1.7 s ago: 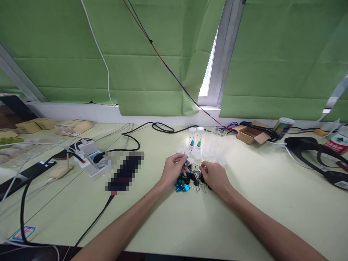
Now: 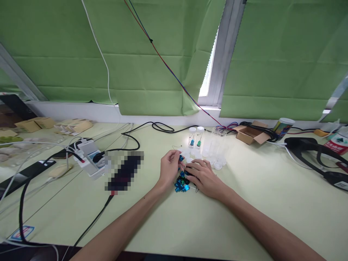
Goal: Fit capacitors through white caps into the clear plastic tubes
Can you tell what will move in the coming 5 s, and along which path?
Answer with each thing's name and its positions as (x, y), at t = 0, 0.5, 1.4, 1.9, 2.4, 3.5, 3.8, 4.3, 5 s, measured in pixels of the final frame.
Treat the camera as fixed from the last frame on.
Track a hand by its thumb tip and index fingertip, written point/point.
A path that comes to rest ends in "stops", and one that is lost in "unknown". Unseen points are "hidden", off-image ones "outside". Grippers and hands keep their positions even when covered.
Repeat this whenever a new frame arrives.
shiny blue capacitor: (181, 158) (181, 158) (184, 160) (187, 162) (188, 161) stops
left hand: (181, 151)/(182, 155) (182, 151)/(182, 154) (185, 154)/(185, 158) (188, 155)/(189, 160) (190, 155)/(189, 159) (192, 158)/(191, 160) stops
right hand: (188, 176)/(182, 172) (192, 171)/(182, 167) (195, 168)/(191, 166) (196, 165)/(191, 164) (196, 163)/(193, 161) (197, 162)/(194, 162) (198, 162)/(194, 161) (199, 161)/(195, 158) (195, 164)/(195, 161)

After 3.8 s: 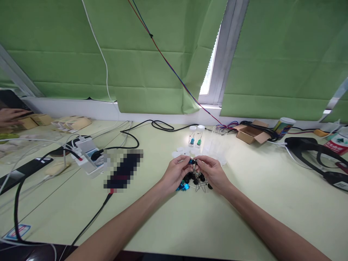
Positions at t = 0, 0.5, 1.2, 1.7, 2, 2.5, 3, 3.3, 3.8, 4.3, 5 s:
left hand: (192, 158)/(190, 160) (192, 156)/(189, 158) (192, 156)/(189, 159) (192, 158)/(190, 159) (193, 158)/(191, 159) (192, 154)/(193, 154) (188, 152)/(187, 169) (188, 152)/(188, 171) (192, 155)/(190, 170) (193, 156)/(190, 172) (191, 154)/(191, 167)

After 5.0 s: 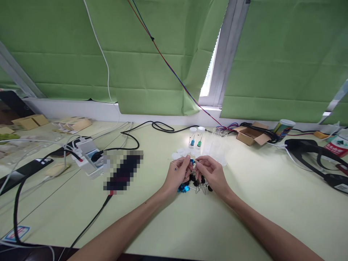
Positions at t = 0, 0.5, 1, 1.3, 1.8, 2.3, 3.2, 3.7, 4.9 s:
right hand: (198, 163)/(196, 162) (198, 162)/(199, 160) (198, 162)/(198, 161) (198, 162)/(198, 163) (199, 161)/(199, 168) (200, 159)/(205, 173) (198, 162)/(198, 168) (200, 160)/(199, 168) (201, 160)/(203, 174)

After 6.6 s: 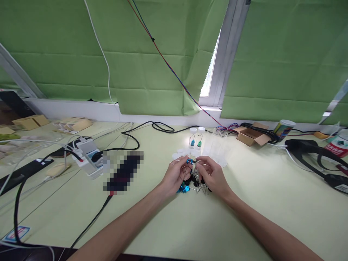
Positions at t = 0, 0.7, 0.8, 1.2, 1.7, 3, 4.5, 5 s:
left hand: (191, 156)/(189, 161) (193, 157)/(193, 162) (193, 158)/(193, 163) (194, 158)/(195, 164) (192, 155)/(191, 163) (196, 160)/(196, 167) (193, 157)/(191, 165) (193, 158)/(191, 166)
right hand: (197, 164)/(196, 162) (199, 163)/(201, 173) (199, 161)/(204, 174) (201, 160)/(203, 175) (196, 165)/(199, 163) (202, 160)/(204, 178) (200, 163)/(198, 169) (197, 166)/(198, 168)

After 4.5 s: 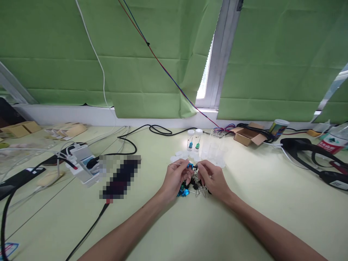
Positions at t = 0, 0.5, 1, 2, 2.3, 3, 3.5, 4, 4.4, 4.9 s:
right hand: (198, 165)/(197, 172) (196, 169)/(197, 170) (199, 164)/(204, 181) (197, 166)/(200, 176) (200, 165)/(205, 179) (197, 167)/(199, 176) (197, 166)/(198, 175) (196, 168)/(198, 178) (198, 165)/(204, 181) (195, 169)/(196, 169)

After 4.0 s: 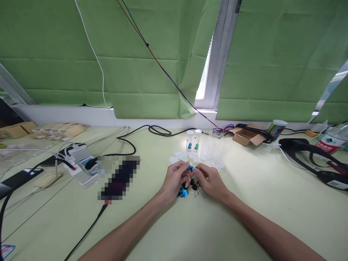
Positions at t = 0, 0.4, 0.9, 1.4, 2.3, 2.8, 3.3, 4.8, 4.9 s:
right hand: (195, 169)/(197, 178) (197, 166)/(203, 182) (194, 170)/(195, 169) (197, 167)/(200, 178) (196, 169)/(196, 173) (198, 165)/(203, 180) (194, 171)/(195, 169) (195, 169)/(196, 175) (196, 168)/(198, 177)

